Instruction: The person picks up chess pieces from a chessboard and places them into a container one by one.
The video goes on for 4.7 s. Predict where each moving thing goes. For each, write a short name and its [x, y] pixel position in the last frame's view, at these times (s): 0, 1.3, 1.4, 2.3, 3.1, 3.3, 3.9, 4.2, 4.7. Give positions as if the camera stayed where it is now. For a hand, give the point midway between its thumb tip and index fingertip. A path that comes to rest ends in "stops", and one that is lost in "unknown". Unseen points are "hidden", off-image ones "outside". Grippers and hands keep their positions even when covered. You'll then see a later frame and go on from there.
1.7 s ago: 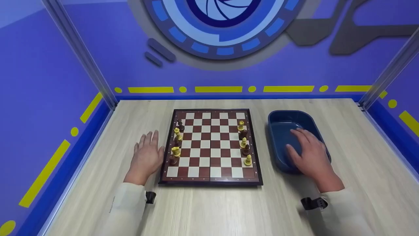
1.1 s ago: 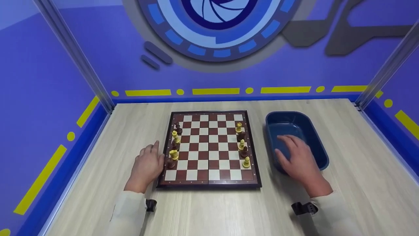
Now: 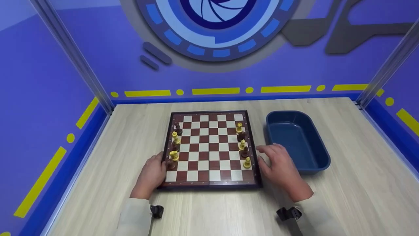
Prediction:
small yellow chess piece: [247, 163] [247, 162] [246, 162] [246, 162] [259, 150] [268, 146] [282, 143] [283, 161] [283, 161]
right hand: [260, 155] [247, 163] [246, 163] [247, 161] [262, 150] [271, 145] [285, 142] [287, 142] [280, 143]

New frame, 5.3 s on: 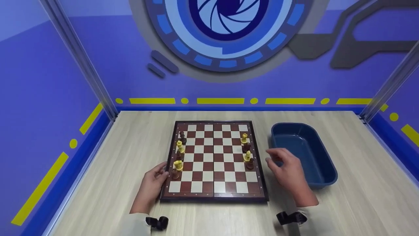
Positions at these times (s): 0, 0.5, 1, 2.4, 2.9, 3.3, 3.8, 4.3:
tall dark brown chess piece: [250, 165] [250, 165] [250, 164] [251, 165] [258, 160] [269, 155] [281, 153] [285, 154]
right hand: [268, 157] [255, 161] [251, 163] [255, 161] [263, 157] [273, 153] [285, 150] [289, 151]

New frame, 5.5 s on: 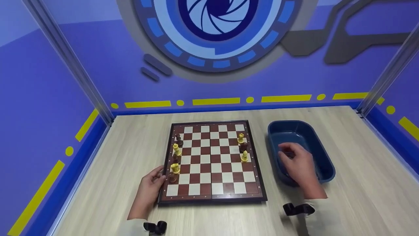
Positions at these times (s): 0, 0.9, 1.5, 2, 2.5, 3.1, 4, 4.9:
tall yellow chess piece: [244, 156] [244, 156] [244, 156] [244, 156] [244, 157] [244, 157] [249, 154] [263, 150]
right hand: [281, 151] [263, 153] [250, 153] [245, 155] [245, 155] [246, 154] [252, 151] [266, 148]

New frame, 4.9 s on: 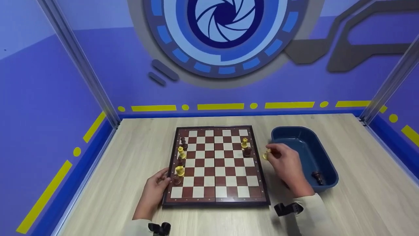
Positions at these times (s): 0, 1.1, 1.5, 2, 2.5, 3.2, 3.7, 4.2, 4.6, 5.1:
tall yellow chess piece: [266, 155] [281, 153] [285, 153] hidden hidden [311, 170] stops
right hand: [269, 153] [284, 151] [287, 151] [290, 151] [286, 151] [270, 150] [260, 148] [252, 149] [248, 150] [249, 150]

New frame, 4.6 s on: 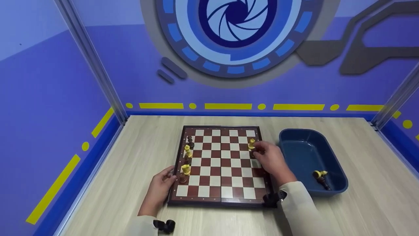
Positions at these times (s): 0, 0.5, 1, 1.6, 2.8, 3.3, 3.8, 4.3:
short dark brown chess piece: [253, 153] [253, 153] [253, 153] [258, 151] [279, 150] [289, 151] [291, 153] hidden
right hand: [255, 151] [256, 151] [257, 149] [261, 148] [282, 146] [291, 147] stops

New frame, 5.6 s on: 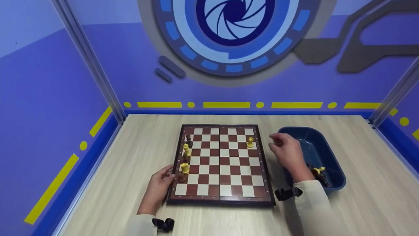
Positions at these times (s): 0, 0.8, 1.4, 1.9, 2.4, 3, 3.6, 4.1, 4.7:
yellow chess rook: [250, 142] [250, 142] [250, 142] [249, 142] [249, 142] [250, 142] [254, 143] [258, 147] [263, 151]
right hand: [272, 142] [261, 141] [256, 142] [252, 141] [251, 141] [252, 140] [256, 141] [259, 146] [265, 149]

